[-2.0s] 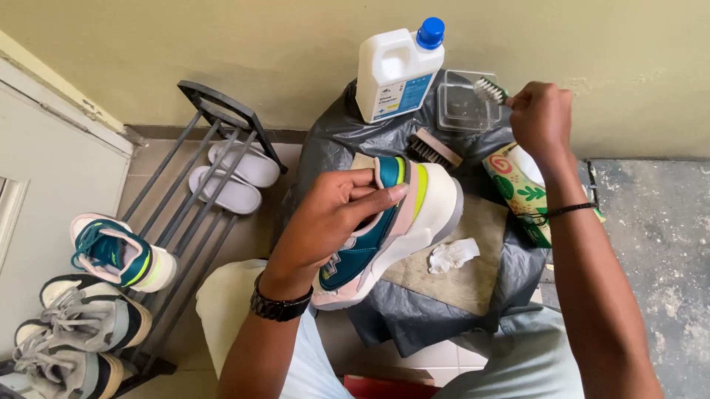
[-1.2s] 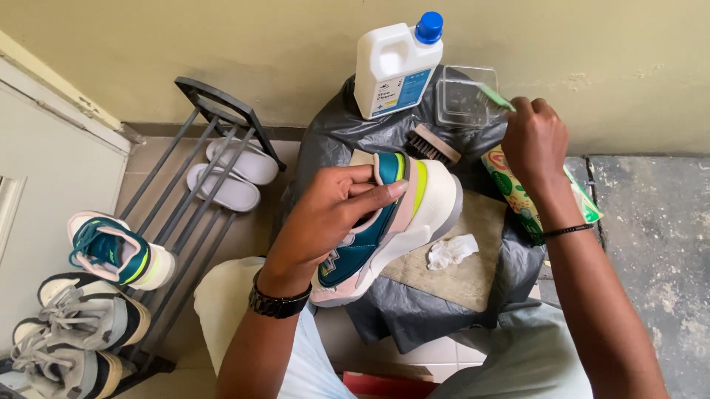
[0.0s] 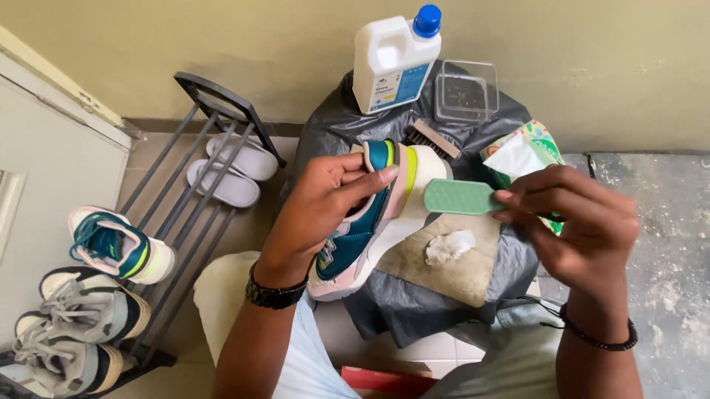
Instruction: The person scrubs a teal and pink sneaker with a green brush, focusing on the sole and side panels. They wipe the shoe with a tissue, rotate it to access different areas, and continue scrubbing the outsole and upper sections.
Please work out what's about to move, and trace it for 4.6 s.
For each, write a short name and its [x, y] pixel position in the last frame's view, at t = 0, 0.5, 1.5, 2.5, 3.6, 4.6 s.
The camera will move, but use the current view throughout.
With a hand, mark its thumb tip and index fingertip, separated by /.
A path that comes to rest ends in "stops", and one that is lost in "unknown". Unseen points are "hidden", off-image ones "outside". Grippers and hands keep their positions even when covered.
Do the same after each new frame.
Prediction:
green scrubbing brush: [472, 198] [461, 215] [475, 188] [485, 217] stops
crumpled white tissue: [449, 247] [449, 247] [449, 247] [449, 247] [477, 174] [472, 195]
left hand: [393, 175]/[410, 162] [401, 179]/[417, 167] [400, 179]/[418, 169] [391, 176]/[408, 163] [414, 187]/[429, 178] [408, 187]/[424, 177]
right hand: [494, 205]/[508, 212] [492, 213]/[493, 230] [508, 194]/[505, 210] [511, 213]/[514, 224] [476, 181]/[482, 156] [476, 195]/[473, 183]

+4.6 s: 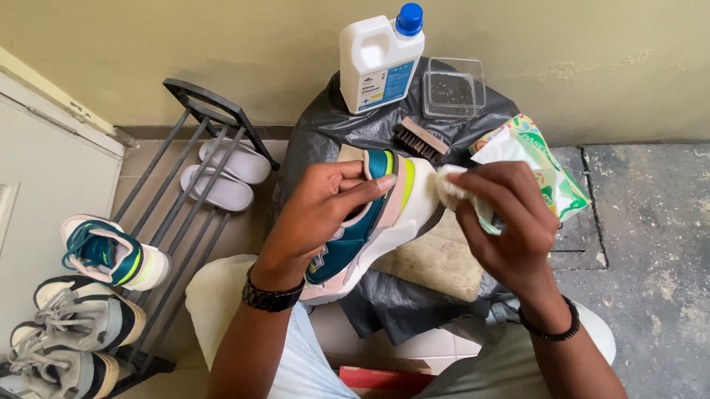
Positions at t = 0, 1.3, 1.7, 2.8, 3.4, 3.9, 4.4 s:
teal and pink sneaker: [372, 225] [350, 192] [356, 187] [479, 159] [469, 217] [463, 173] [416, 98]
crumpled white tissue: [455, 188] [475, 187] hidden hidden hidden hidden [497, 204]
left hand: [392, 183]/[408, 173] [317, 121]/[322, 125] [326, 113]/[322, 133] [405, 169]/[398, 107] [375, 197]/[416, 158] [365, 187]/[393, 138] [341, 150]/[340, 124]
right hand: [459, 188]/[455, 177] [470, 187]/[451, 182] [400, 217]/[392, 182] [462, 184]/[435, 181] [469, 191]/[455, 193] [471, 178]/[456, 187] [524, 160]/[498, 170]

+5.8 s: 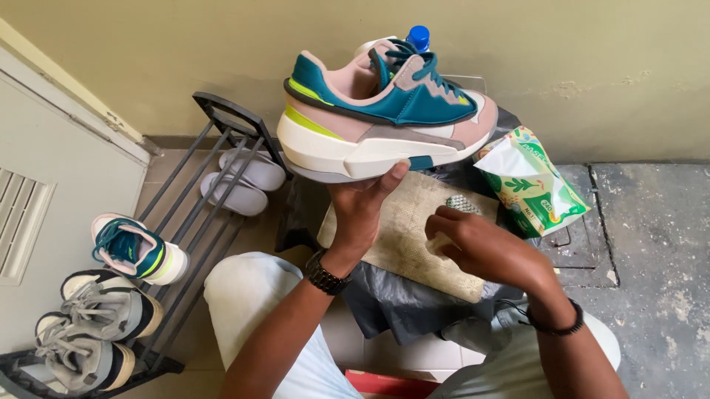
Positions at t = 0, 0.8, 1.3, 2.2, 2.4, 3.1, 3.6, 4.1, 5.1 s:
teal and pink sneaker: [386, 113] [441, 129] [464, 176] [440, 188] [416, 182] [396, 180] [404, 186] [400, 192] [400, 191]
green scrubbing brush: [464, 206] [464, 206] [464, 206] [464, 206] [464, 206] [471, 210] [532, 205] [552, 224] [433, 225]
left hand: [411, 174]/[361, 132] [438, 193]/[400, 140] [398, 192]/[407, 165] [418, 216]/[410, 219] [398, 202]/[394, 204] [349, 168]/[355, 182] [334, 166]/[344, 179] [366, 191]/[368, 201] [394, 199]/[340, 217]
right hand: [442, 253]/[425, 236] [549, 156]/[501, 123] [548, 161]/[508, 114] [507, 158]/[474, 164] [475, 227]/[476, 218] [477, 228]/[481, 203] [550, 218]/[552, 212] [556, 249]/[565, 220] [465, 255]/[460, 252]

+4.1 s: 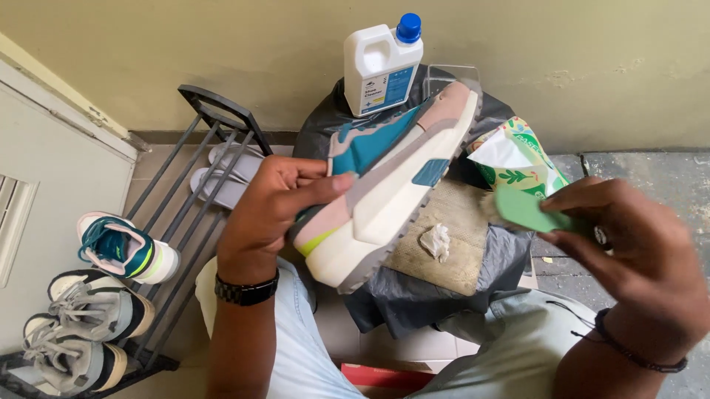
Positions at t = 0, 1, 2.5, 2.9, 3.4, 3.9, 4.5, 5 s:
teal and pink sneaker: [386, 183] [386, 182] [388, 183] [390, 185] [393, 203] [392, 205] [392, 204] [390, 188]
green scrubbing brush: [539, 214] [419, 221] [439, 195] [471, 184] [528, 156] [508, 192] [527, 160] [446, 219]
left hand: [351, 182]/[353, 193] [380, 190]/[324, 210] [374, 190]/[323, 213] [366, 195]/[310, 214] [366, 210]/[312, 229] [362, 210]/[304, 225] [364, 213]/[320, 232] [364, 196]/[305, 215]
right hand: [546, 237]/[555, 208] [454, 246]/[448, 243] [460, 222]/[460, 219] [495, 203]/[490, 211] [536, 178]/[544, 178] [532, 205]/[528, 219] [538, 183]/[544, 175] [476, 237]/[470, 240]

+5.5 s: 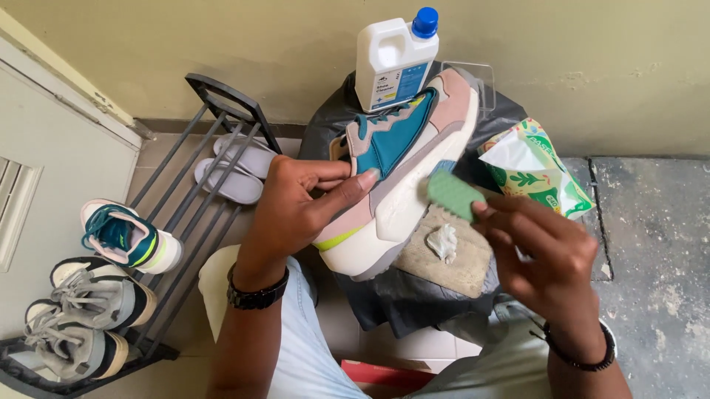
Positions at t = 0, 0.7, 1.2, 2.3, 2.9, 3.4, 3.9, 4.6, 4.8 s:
teal and pink sneaker: [397, 175] [401, 168] [364, 183] [387, 186] [388, 172] [388, 171] [397, 149] [390, 156] [387, 155]
green scrubbing brush: [463, 199] [436, 227] [474, 197] [472, 77] [479, 73] [507, 94] [521, 159] [455, 162] [438, 194]
left hand: [372, 179]/[323, 207] [378, 181]/[348, 207] [347, 186]/[315, 211] [362, 237]/[380, 180] [365, 204]/[384, 161] [384, 186]/[388, 163] [386, 126]/[384, 113] [382, 133]/[380, 127] [385, 135]/[384, 130]
right hand: [485, 218]/[476, 220] [463, 241]/[468, 258] [513, 201]/[496, 199] [502, 97]/[492, 99] [509, 85]/[492, 75] [537, 123]/[529, 105] [558, 171]/[545, 150] [478, 188]/[475, 166] [466, 218]/[458, 190]

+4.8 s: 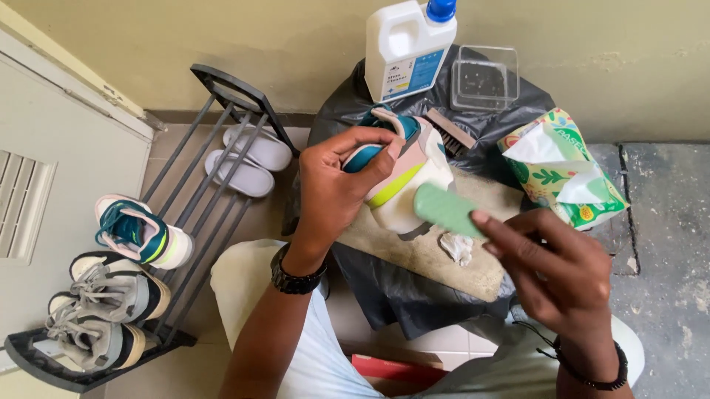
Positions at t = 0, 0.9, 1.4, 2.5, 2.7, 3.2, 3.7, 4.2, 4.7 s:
teal and pink sneaker: [399, 172] [411, 181] [416, 180] [413, 178] [406, 176] [401, 174] stops
green scrubbing brush: [457, 214] [461, 216] [479, 190] [475, 180] [457, 221] [461, 213] [475, 186] [476, 182] [451, 224]
left hand: [397, 150]/[396, 143] [413, 163]/[415, 156] [417, 163]/[419, 156] [409, 162]/[409, 156] [398, 153]/[401, 149] [391, 148]/[394, 143] [394, 147]/[397, 143] [395, 146]/[391, 137] [395, 148]/[398, 143]
right hand: [489, 242]/[481, 213] [522, 232]/[481, 209] [510, 214]/[500, 187] [491, 205]/[492, 175] [477, 244]/[471, 213] [482, 234]/[477, 205] [494, 209]/[494, 182] [498, 208]/[489, 190] [479, 243]/[470, 216]

